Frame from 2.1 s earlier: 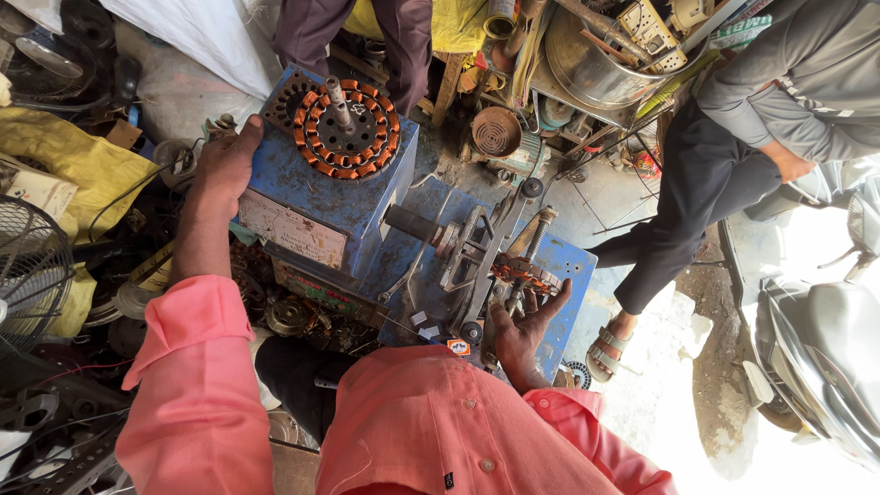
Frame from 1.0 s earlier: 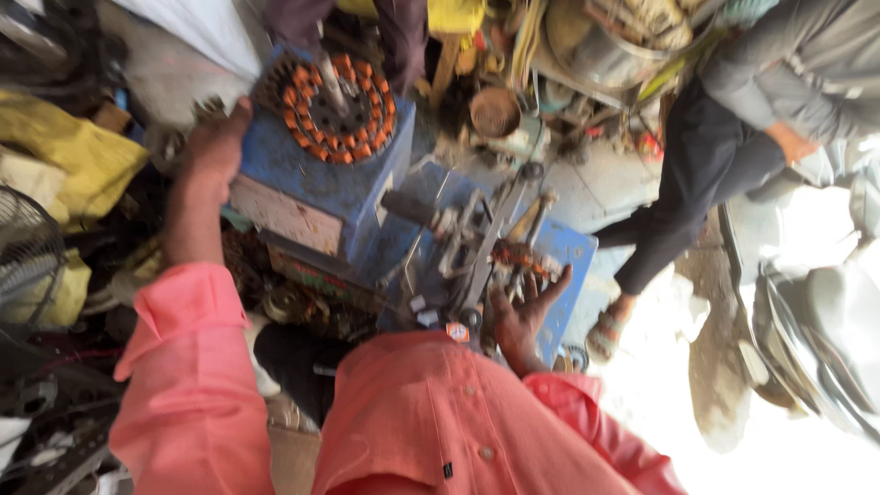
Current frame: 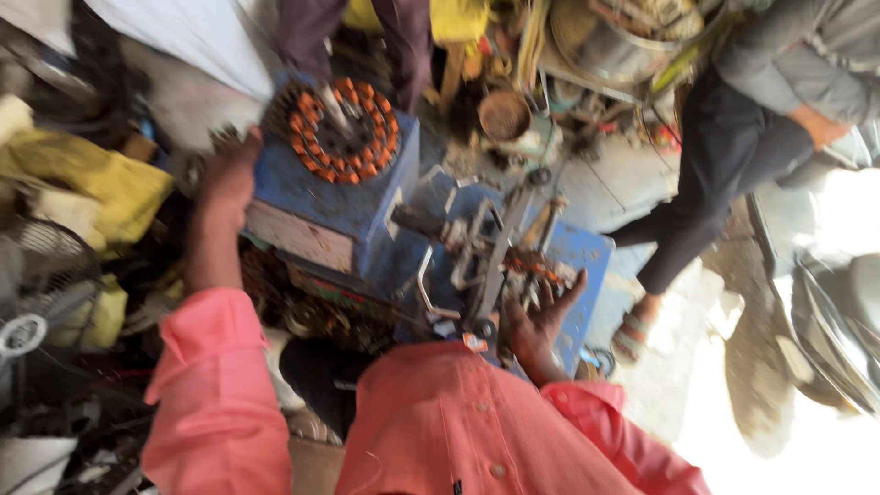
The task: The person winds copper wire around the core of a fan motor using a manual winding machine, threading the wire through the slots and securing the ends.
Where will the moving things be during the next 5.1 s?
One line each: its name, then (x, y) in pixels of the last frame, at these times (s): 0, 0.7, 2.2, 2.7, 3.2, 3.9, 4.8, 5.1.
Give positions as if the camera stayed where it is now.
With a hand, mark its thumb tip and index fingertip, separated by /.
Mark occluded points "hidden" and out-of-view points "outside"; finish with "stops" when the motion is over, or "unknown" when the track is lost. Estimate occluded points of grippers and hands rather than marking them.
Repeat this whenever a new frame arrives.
copper-wound fan stator on shaft: (540, 267) (532, 279) (551, 286) (560, 298) (567, 298) (555, 290) (546, 280) (544, 279)
left hand: (254, 131)/(247, 144) (231, 179)/(215, 173) (526, 264)/(515, 263) (529, 292)/(522, 289) (527, 338)/(526, 333) (485, 285)/(493, 265) (481, 267)/(497, 252) (481, 272)/(498, 254)
right hand: (513, 304)/(583, 275) (531, 290)/(540, 286) (531, 299)/(539, 281) (557, 306)/(555, 285) (569, 309)/(582, 270) (597, 305)/(569, 282) (593, 294)/(557, 276) (591, 292)/(553, 275)

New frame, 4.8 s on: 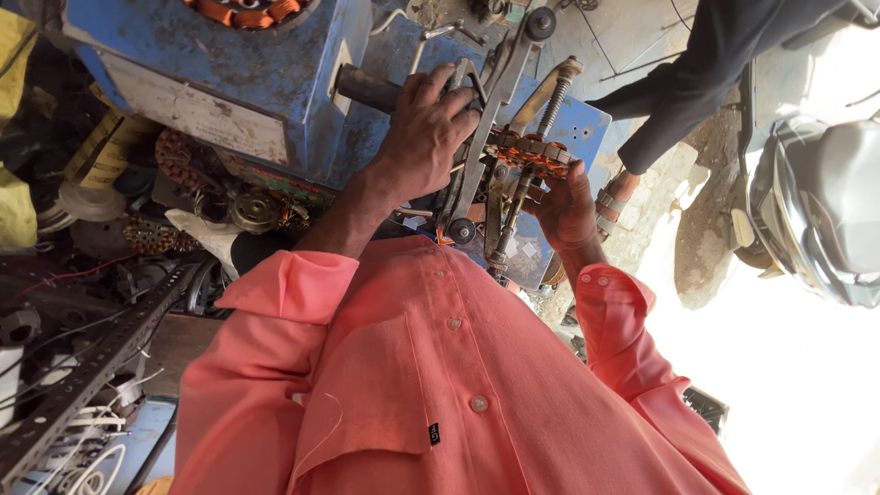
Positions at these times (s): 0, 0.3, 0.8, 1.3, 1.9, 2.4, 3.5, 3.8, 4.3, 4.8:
bent metal winding flyer arm: (410, 94) (411, 96) (408, 95) (407, 94) (414, 117) stops
left hand: (451, 139)/(472, 117) (452, 144)/(472, 121) (453, 140)/(471, 115) (448, 139)/(466, 97) (316, 222)/(319, 194) (349, 218)/(349, 207) (342, 216)/(341, 191) (353, 231)/(355, 219) (384, 246)/(383, 230) (467, 242)/(477, 224)
right hand: (585, 168)/(541, 148) (583, 166)/(538, 146) (578, 155)/(526, 144) (538, 176)/(559, 148) (493, 210)/(579, 175) stops

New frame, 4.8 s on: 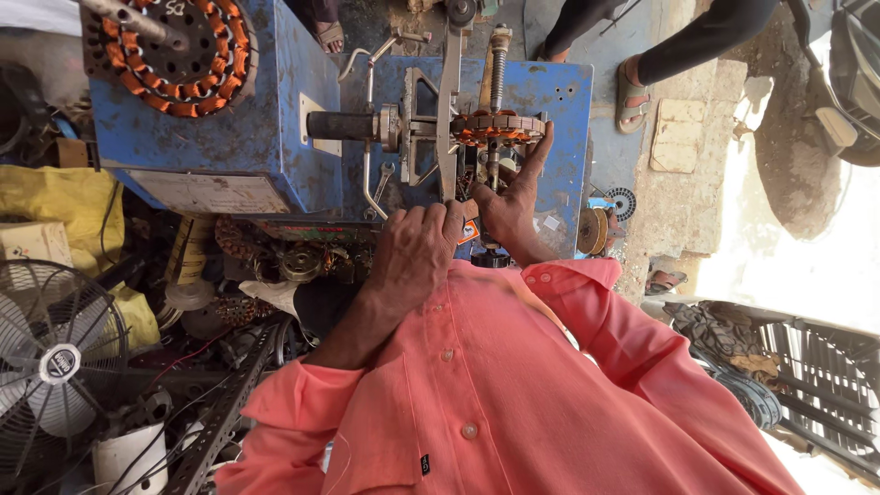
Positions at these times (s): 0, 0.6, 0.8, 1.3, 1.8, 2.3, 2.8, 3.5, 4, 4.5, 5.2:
left hand: (449, 229)/(452, 209) (479, 19)/(469, 3) (459, 59)/outside (326, 266)/(311, 214) (366, 241)/(359, 231) (357, 247)/(350, 236) (229, 239)/(222, 238) (59, 79)/(99, 100) (57, 76)/(98, 98) (56, 78)/(96, 98) (65, 76)/(69, 98)

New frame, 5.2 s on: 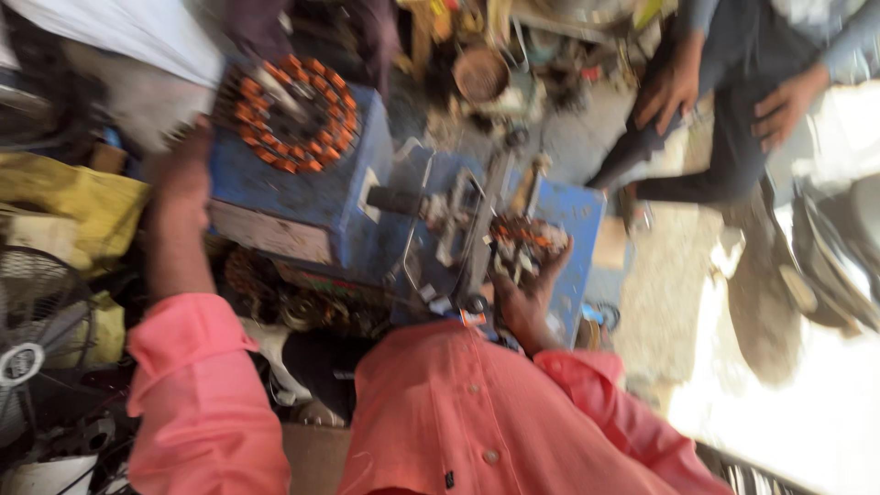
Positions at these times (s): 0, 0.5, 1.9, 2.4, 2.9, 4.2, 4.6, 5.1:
left hand: (199, 119)/(186, 132) (203, 128)/(225, 144) (207, 125)/(222, 146) (209, 128)/(220, 148) (210, 130)/(223, 150) (198, 126)/(210, 139) stops

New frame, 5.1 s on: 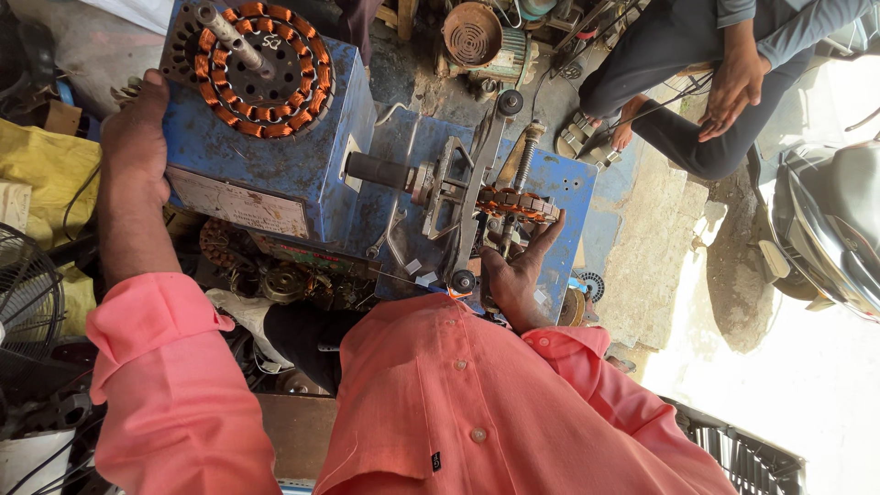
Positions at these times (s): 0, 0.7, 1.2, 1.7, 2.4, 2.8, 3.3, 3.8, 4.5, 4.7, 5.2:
left hand: (152, 75)/(169, 91) (160, 81)/(147, 87) (160, 85)/(183, 111) (160, 83)/(184, 109) (162, 81)/(176, 98) (154, 87)/(157, 101) (155, 81)/(159, 98) (159, 83)/(159, 96) (152, 86)/(174, 103) stops

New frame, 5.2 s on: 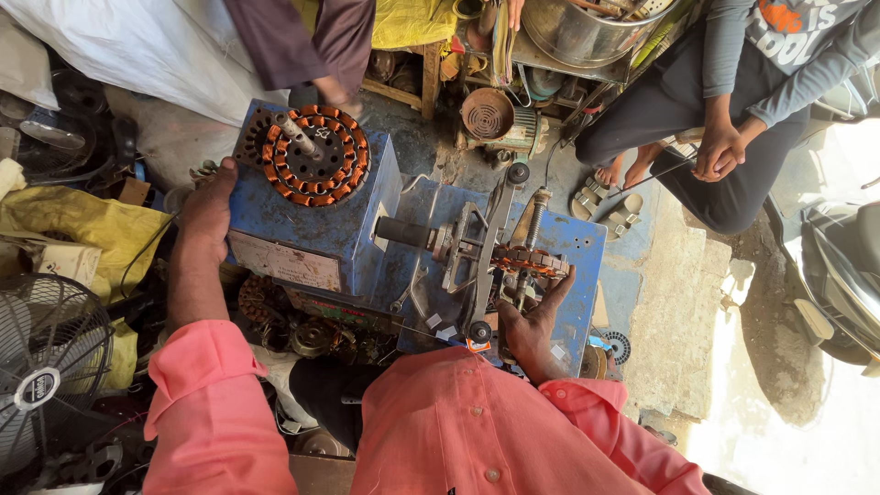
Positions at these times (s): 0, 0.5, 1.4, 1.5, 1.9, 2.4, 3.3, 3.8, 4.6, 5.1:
left hand: (227, 161)/(236, 174) (228, 159)/(214, 166) (221, 156)/(231, 170) (221, 157)/(231, 169) (222, 157)/(229, 170) (226, 158)/(234, 170) (220, 182)/(194, 180) (461, 267)/(445, 235) (492, 266)/(504, 239) (506, 249)/(508, 244)
right hand: (503, 302)/(575, 269) (505, 302)/(574, 270) (507, 303)/(577, 270) (507, 304)/(578, 270) (506, 303)/(578, 269) (507, 304)/(578, 270) (504, 279)/(524, 256) (503, 261)/(508, 252) (511, 262)/(515, 253) (519, 264)/(522, 246)

